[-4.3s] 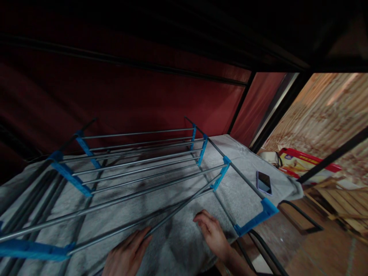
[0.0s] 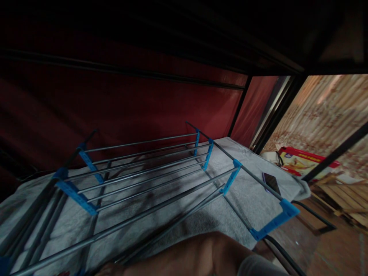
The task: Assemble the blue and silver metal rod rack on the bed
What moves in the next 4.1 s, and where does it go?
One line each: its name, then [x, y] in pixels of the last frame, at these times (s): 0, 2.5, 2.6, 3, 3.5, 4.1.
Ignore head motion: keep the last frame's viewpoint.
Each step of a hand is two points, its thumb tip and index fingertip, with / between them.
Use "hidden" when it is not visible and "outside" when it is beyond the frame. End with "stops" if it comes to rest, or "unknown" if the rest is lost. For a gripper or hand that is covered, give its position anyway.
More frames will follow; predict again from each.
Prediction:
blue and silver rod rack: [152, 182] hidden hidden hidden [164, 185] [155, 185]

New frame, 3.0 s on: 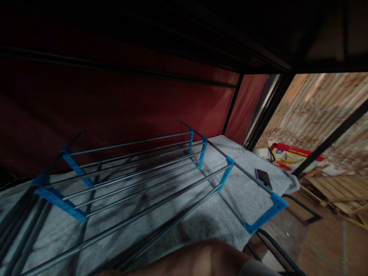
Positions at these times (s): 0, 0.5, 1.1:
blue and silver rod rack: hidden [157, 186] [147, 187]

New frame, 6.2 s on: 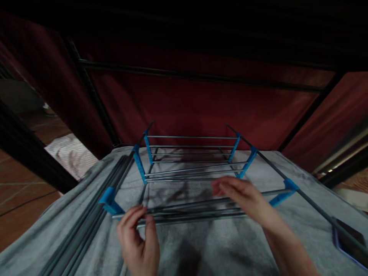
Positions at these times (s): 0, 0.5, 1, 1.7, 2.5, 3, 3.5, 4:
blue and silver rod rack: [194, 176] [194, 176] [191, 170] hidden hidden [190, 169] stops
silver metal rod: [195, 169] [201, 168] [200, 169] [199, 169] [193, 160] [200, 166] stops
left hand: [150, 217]/[145, 212] [157, 122]/[157, 122] [135, 151]/[137, 154] unknown
right hand: [216, 187]/[207, 189] [187, 166]/[185, 169] [172, 175]/[171, 176] [167, 177]/[167, 178] [161, 161]/[163, 161] [164, 172]/[164, 172] [163, 169]/[164, 169] [163, 168]/[165, 170]

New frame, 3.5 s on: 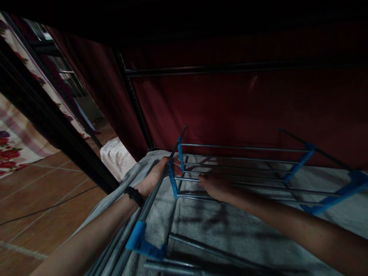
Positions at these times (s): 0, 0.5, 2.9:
left hand: [172, 158]/[180, 164] [172, 158]/[182, 161] [177, 178]/[182, 189]
right hand: [199, 185]/[199, 184] [198, 184]/[200, 186] [196, 194]/[198, 194]

